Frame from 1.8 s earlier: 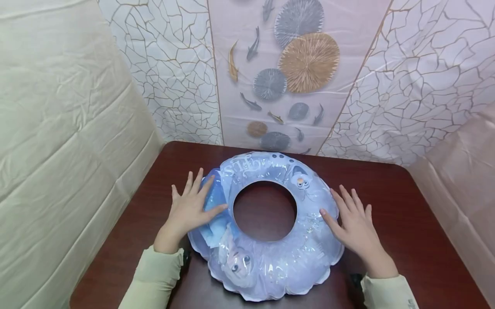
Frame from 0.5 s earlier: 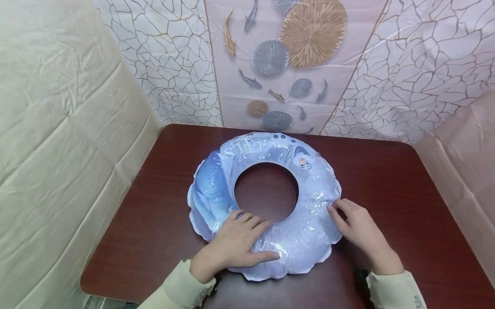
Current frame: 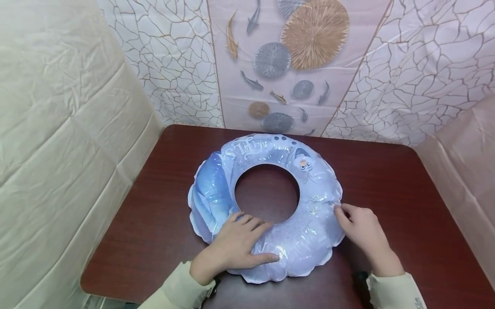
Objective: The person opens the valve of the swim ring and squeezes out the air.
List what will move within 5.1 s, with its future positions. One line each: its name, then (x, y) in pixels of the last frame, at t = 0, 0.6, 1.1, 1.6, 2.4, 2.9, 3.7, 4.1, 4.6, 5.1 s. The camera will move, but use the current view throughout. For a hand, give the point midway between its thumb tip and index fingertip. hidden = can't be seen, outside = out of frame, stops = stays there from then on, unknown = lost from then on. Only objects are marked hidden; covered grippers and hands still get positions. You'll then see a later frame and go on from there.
left hand: (278, 238) (278, 238) (278, 239) (292, 240) (296, 248) stops
right hand: (343, 214) (348, 213) (335, 208) (326, 210) (326, 210) (328, 213) (330, 215) (328, 218) stops

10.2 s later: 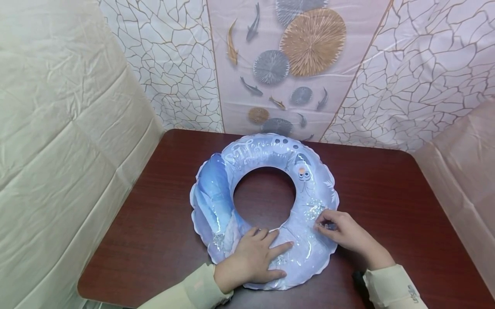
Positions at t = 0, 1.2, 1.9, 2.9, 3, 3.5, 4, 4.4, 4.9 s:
light blue inflatable swim ring: (265, 210) (264, 211) (264, 211) (266, 208) (268, 207) (274, 206) stops
left hand: (293, 257) (293, 258) (293, 257) (240, 215) (245, 218) (259, 223) (258, 225) stops
right hand: (320, 227) (320, 228) (319, 228) (318, 228) (317, 228) (308, 225) (312, 226) stops

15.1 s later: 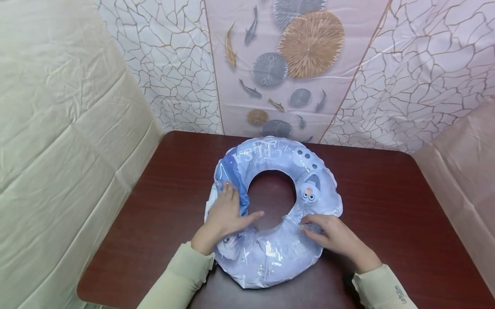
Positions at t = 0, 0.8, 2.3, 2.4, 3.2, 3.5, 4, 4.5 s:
light blue inflatable swim ring: (272, 210) (278, 216) stops
left hand: (254, 201) (270, 221) unknown

